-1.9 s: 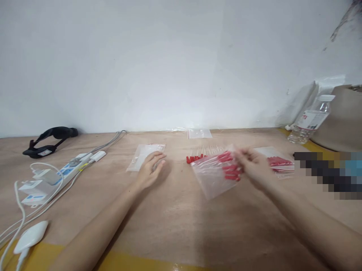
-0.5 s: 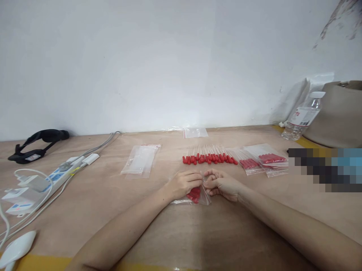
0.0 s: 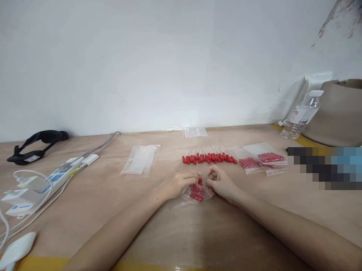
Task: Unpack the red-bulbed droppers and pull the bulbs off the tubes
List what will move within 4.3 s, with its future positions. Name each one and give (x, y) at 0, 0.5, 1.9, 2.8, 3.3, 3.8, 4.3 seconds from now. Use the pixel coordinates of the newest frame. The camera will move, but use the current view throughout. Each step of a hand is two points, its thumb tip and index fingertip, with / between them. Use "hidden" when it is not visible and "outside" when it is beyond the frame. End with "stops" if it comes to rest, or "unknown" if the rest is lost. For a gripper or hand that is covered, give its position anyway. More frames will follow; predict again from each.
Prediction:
clear zip bag: (192, 193) (192, 190) (189, 187) stops
bunch of red-bulbed droppers: hidden hidden (198, 180) (211, 155) (204, 156) hidden hidden
left hand: (194, 180)/(201, 185) (192, 199)/(194, 177) (191, 192)/(193, 178) (186, 191)/(188, 179) (186, 192)/(193, 182) (187, 194)/(194, 179) (189, 190)/(194, 179)
right hand: (207, 183)/(208, 175) (201, 187)/(199, 186) (198, 184)/(197, 180) (211, 150)/(204, 148) (205, 162)/(202, 163) (199, 189)/(195, 187) (198, 200)/(197, 191)

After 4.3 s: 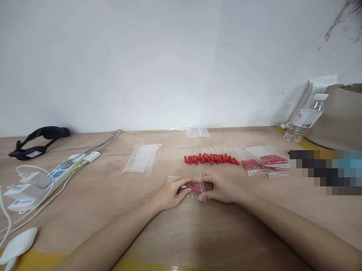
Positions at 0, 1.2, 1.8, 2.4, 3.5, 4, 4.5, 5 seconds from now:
clear zip bag: (189, 187) (190, 188) (192, 187) (190, 190) (146, 160) stops
clear zip bag: (269, 157) (269, 157) (269, 157) (269, 157) (269, 157) (256, 156) (236, 153) (197, 214)
bunch of red-bulbed droppers: (195, 187) (202, 187) (218, 169) (203, 150) hidden hidden hidden hidden
left hand: (191, 190)/(196, 179) (191, 199)/(196, 180) (187, 199)/(195, 184) (194, 199)/(204, 189) (143, 158)/(137, 150) (147, 155)/(142, 147) (174, 163)/(172, 157) (192, 181)/(192, 181)
right hand: (200, 200)/(199, 192) (205, 191)/(204, 192) (223, 167)/(220, 164) (201, 152)/(198, 151) (239, 163)/(241, 154) unknown

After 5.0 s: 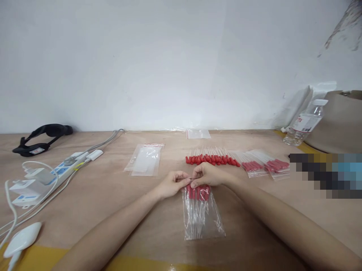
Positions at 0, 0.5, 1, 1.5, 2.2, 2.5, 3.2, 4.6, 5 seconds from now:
clear zip bag: (201, 209) (207, 213) (210, 215) (209, 212) (208, 207) (209, 207) (203, 196) (206, 182) (206, 181)
left hand: (194, 181)/(193, 182) (196, 181)/(195, 189) (198, 189)/(194, 191) (191, 182)/(195, 178) (193, 185)/(196, 186) (193, 183)/(194, 185) (183, 181)/(187, 181) (197, 189)/(197, 182) (193, 188)/(196, 182)
right hand: (193, 187)/(195, 183) (195, 180)/(193, 181) (196, 186)/(197, 186) (198, 182)/(199, 185) (201, 179)/(199, 184) (197, 180)/(194, 181) (202, 181)/(196, 179) (213, 191)/(203, 181) (213, 193)/(203, 180)

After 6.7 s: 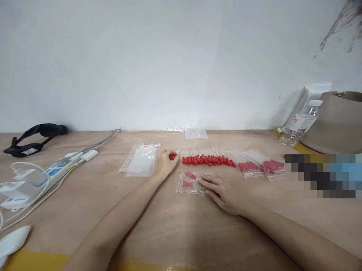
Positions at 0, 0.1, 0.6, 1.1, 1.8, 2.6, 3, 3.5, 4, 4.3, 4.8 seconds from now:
clear zip bag: (196, 183) (197, 183) (196, 183) (197, 183) (196, 183) (197, 182) (193, 188) (195, 189) (146, 150) (143, 157) (141, 157)
bunch of red-bulbed droppers: (174, 155) (177, 157) (181, 157) (181, 157) (181, 157) hidden hidden hidden hidden hidden hidden
bunch of red-bulbed droppers: (192, 180) (192, 180) (192, 180) (192, 181) (164, 163) (181, 156) stops
left hand: (179, 156)/(178, 156) (182, 157)/(180, 156) (176, 170)/(176, 172) (189, 185)/(192, 182) (161, 162)/(159, 158) (183, 159)/(184, 154) (184, 192)/(192, 179) (180, 196)/(183, 174) (145, 157)/(140, 155) (143, 163)/(140, 157) (151, 167)/(148, 159)
right hand: (209, 193)/(199, 181) (209, 192)/(199, 181) (208, 192)/(200, 177) (207, 188)/(200, 184) (207, 189)/(201, 183) (207, 189)/(200, 182) (204, 196)/(195, 181) (217, 180)/(210, 175) (262, 163)/(261, 162) (264, 161)/(263, 162) (258, 158)/(265, 161)

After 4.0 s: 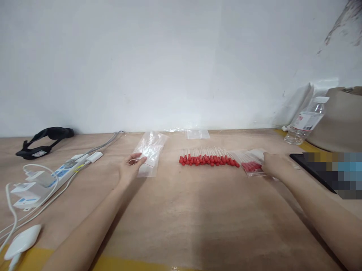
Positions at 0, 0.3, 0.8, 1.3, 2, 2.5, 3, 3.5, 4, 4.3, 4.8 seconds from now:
clear zip bag: (149, 151) (145, 158) (144, 158) (141, 158) stops
clear zip bag: (262, 157) (262, 157) (266, 162) (221, 160) (186, 216) (205, 190) (203, 188) (210, 197) (209, 199) (207, 202) (208, 211)
left hand: (148, 158)/(143, 156) (146, 164)/(143, 158) (154, 168)/(151, 159) (162, 168)/(164, 160) (195, 197)/(200, 186) (183, 177)/(179, 176) (194, 187)/(186, 175) (195, 190)/(188, 178) (195, 192)/(189, 181) (192, 186)/(190, 181) (188, 187)/(187, 193)
right hand: (266, 163)/(265, 161) (268, 160)/(267, 162) (261, 157)/(269, 160) (230, 156)/(233, 159) (201, 210)/(199, 203) (203, 200)/(198, 182) (203, 194)/(198, 181) (190, 182)/(187, 185) (190, 184)/(192, 188) (193, 181)/(193, 186) (192, 185)/(189, 189)

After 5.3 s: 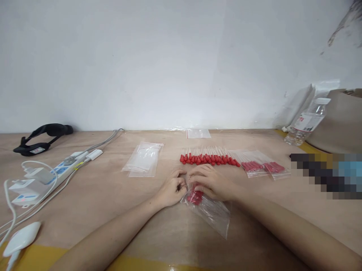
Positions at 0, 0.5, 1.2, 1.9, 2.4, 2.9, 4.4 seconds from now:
clear zip bag: (208, 208) (204, 190) (206, 186) (203, 184) (203, 185) stops
bunch of red-bulbed droppers: hidden (197, 190) (197, 187) (161, 157) (176, 157) stops
bunch of red-bulbed droppers: hidden hidden hidden (199, 179) (199, 179) (199, 179) (177, 175)
left hand: (185, 187)/(184, 192) (186, 186)/(191, 186) (196, 190)/(199, 185) (160, 156)/(162, 155) (178, 161)/(178, 158) (179, 166)/(175, 156) (172, 173)/(171, 169)
right hand: (198, 187)/(192, 186) (213, 194)/(207, 188) (214, 190)/(208, 186) (213, 190)/(209, 185) (214, 190)/(209, 184) (214, 191)/(207, 179) (213, 193)/(203, 183)

